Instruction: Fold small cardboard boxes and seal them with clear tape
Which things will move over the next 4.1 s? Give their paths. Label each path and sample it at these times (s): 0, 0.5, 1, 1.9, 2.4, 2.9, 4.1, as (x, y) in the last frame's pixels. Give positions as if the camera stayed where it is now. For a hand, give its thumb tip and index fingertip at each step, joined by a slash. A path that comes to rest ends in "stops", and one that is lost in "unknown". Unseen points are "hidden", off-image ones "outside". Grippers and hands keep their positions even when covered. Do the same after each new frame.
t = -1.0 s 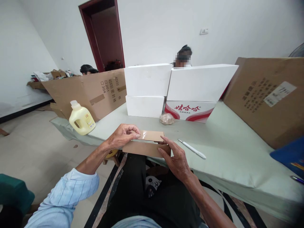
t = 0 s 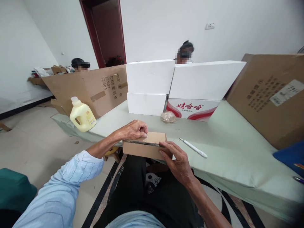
small brown cardboard box: (144, 145) (145, 145) (145, 146) (144, 147) (143, 147) (145, 145) (161, 143)
piece of clear tape: (144, 135) (146, 135) (146, 135) (145, 136) (141, 131) (153, 116) hidden
left hand: (145, 135)/(145, 136) (144, 135)/(145, 140) (140, 141)/(146, 141) (146, 135)/(143, 141) (144, 127)/(141, 129) (156, 113)/(151, 115) (170, 118)/(168, 118)
right hand: (162, 150)/(158, 143) (162, 150)/(158, 142) (162, 150)/(159, 141) (163, 153)/(158, 145) (163, 153)/(159, 146) (164, 155)/(160, 147) (164, 152)/(162, 155)

